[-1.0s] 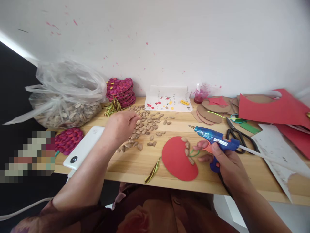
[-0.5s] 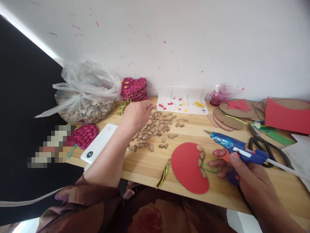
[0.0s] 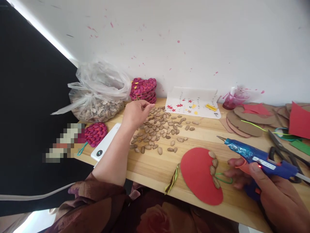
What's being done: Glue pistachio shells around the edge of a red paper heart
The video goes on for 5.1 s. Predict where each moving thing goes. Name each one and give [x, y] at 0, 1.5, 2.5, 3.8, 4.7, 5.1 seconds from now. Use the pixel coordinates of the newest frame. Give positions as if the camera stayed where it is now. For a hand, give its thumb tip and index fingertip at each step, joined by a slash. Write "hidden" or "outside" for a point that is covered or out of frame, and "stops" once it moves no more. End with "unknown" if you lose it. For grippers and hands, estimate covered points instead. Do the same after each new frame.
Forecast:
left hand: [151, 105]/[150, 107] [148, 120]/[152, 121] [147, 123]/[149, 124] [153, 124]/[157, 125] [160, 114]/[152, 123] [153, 113]/[154, 115]

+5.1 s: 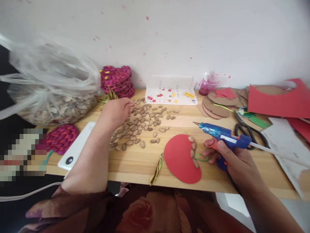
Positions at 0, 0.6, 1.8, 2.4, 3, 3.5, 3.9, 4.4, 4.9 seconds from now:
left hand: [131, 105]/[133, 108] [131, 116]/[133, 117] [132, 117]/[134, 118] [122, 113]/[126, 114] [129, 114]/[126, 118] [125, 119]/[129, 118] stops

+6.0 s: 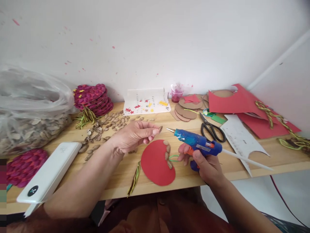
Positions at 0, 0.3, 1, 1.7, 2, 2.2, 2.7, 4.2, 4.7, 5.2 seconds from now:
blue hot glue gun: [199, 143] [198, 143] [193, 146] [193, 145] [193, 145] [193, 145] [193, 145] [192, 149] stops
right hand: [194, 150]/[184, 150] [194, 152]/[185, 153] [188, 153]/[183, 156] [188, 153]/[183, 157] [188, 152]/[183, 158] [188, 152]/[183, 157] [188, 151]/[184, 159] [187, 158]/[183, 161] [184, 158]/[182, 162] [184, 158]/[182, 162]

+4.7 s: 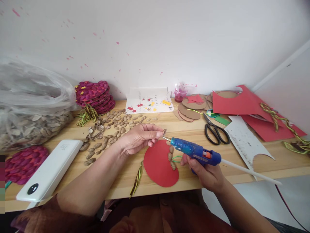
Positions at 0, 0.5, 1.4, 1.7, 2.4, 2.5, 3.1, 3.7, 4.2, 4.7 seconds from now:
blue hot glue gun: [195, 151] [196, 151] [194, 143] [196, 138] [193, 137] stops
pistachio shell: [164, 131] [164, 131] [161, 129] [163, 141] hidden hidden hidden [164, 141] stops
left hand: [165, 135]/[162, 133] [165, 134]/[162, 133] [161, 134]/[159, 132] [159, 142]/[161, 144] [158, 142]/[159, 145] [158, 142]/[159, 145] [160, 141]/[159, 145] stops
right hand: [189, 160]/[186, 164] [189, 159]/[187, 164] [188, 150]/[184, 154] [191, 143]/[184, 144] [188, 142]/[180, 140] [189, 142]/[180, 141] [188, 141]/[179, 142] [188, 141]/[179, 142] [188, 141]/[180, 144] [188, 141]/[181, 145]

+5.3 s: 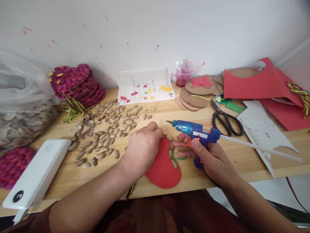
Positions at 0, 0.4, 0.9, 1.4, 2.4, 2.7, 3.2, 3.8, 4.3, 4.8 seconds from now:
blue hot glue gun: [197, 131] [197, 132] [197, 132] [196, 131] [209, 133] [211, 135] [206, 136] stops
left hand: [158, 134]/[160, 138] [150, 136]/[161, 131] [153, 146]/[163, 135] [157, 147]/[162, 136] [158, 147]/[164, 139] [160, 147]/[164, 139] [160, 147]/[163, 140] [160, 147]/[164, 139] [160, 146]/[162, 137] [164, 148]/[165, 141]
right hand: [191, 137]/[182, 140] [191, 137]/[182, 139] [191, 137]/[182, 139] [190, 137]/[182, 139] [203, 137]/[194, 141] [203, 139]/[194, 143] [199, 141]/[190, 144] stops

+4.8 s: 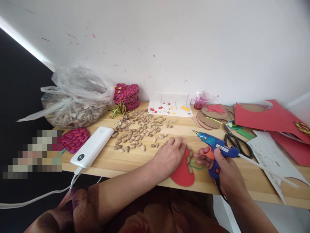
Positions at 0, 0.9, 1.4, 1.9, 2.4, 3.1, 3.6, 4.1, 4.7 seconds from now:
left hand: [182, 152]/[182, 147] [181, 151]/[182, 146] [181, 151]/[182, 145] [182, 151]/[183, 145] [151, 118]/[147, 124] [159, 129]/[160, 131] [149, 120]/[152, 120] [154, 131]/[155, 133] [147, 121]/[147, 125]

